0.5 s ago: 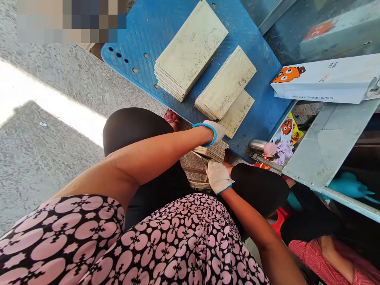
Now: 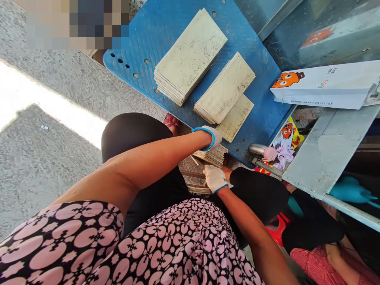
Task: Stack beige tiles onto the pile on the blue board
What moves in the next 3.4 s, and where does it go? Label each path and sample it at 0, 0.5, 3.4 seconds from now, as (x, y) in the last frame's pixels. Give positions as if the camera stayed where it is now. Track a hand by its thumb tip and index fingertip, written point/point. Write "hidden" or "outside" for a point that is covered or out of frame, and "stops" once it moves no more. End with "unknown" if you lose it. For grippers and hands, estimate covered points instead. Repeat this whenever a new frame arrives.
beige speckled tile: (201, 165) (220, 157) (239, 117)
left hand: (208, 147)/(213, 148) (228, 153)/(226, 155) unknown
right hand: (205, 171)/(204, 173) (240, 155)/(236, 153) (215, 167)/(217, 171)

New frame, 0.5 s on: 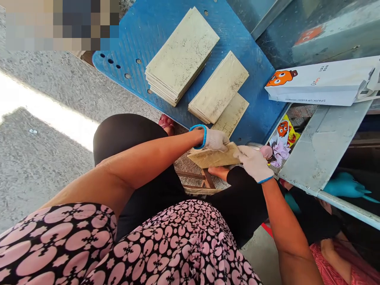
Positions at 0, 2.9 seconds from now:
beige speckled tile: (215, 157) (234, 117)
right hand: (236, 154)/(232, 152) (211, 167)/(214, 171)

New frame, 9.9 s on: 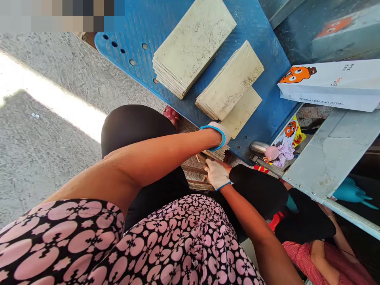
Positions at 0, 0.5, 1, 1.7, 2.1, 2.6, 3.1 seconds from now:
beige speckled tile: (204, 160) (216, 161) (240, 154) (250, 121) (239, 112) (238, 112) (243, 111)
right hand: (207, 169)/(205, 165) (231, 165)/(226, 159) (224, 163)/(257, 149) (235, 123)/(260, 121) (231, 106)/(255, 110) (231, 106)/(253, 108) (234, 136)/(233, 140)

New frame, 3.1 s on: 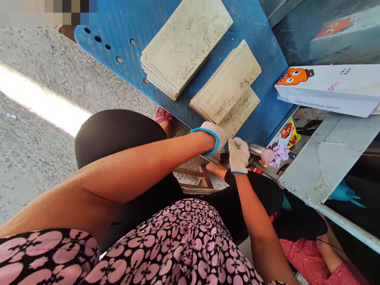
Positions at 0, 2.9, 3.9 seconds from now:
beige speckled tile: hidden (250, 153) (245, 108)
right hand: (230, 139)/(230, 143) (229, 139)/(252, 138) (232, 102)/(253, 111)

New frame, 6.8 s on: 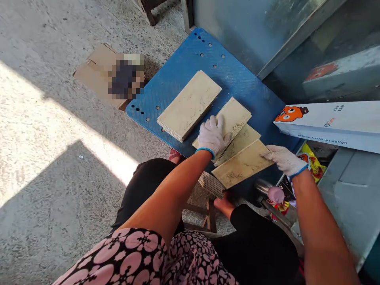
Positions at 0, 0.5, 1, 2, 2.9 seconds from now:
beige speckled tile: (243, 164) (244, 148) (242, 148) (238, 151) (240, 148)
right hand: (263, 157)/(261, 154) (259, 135)/(259, 134) (253, 133)/(252, 132) (244, 128)/(246, 130) (217, 194)/(218, 200)

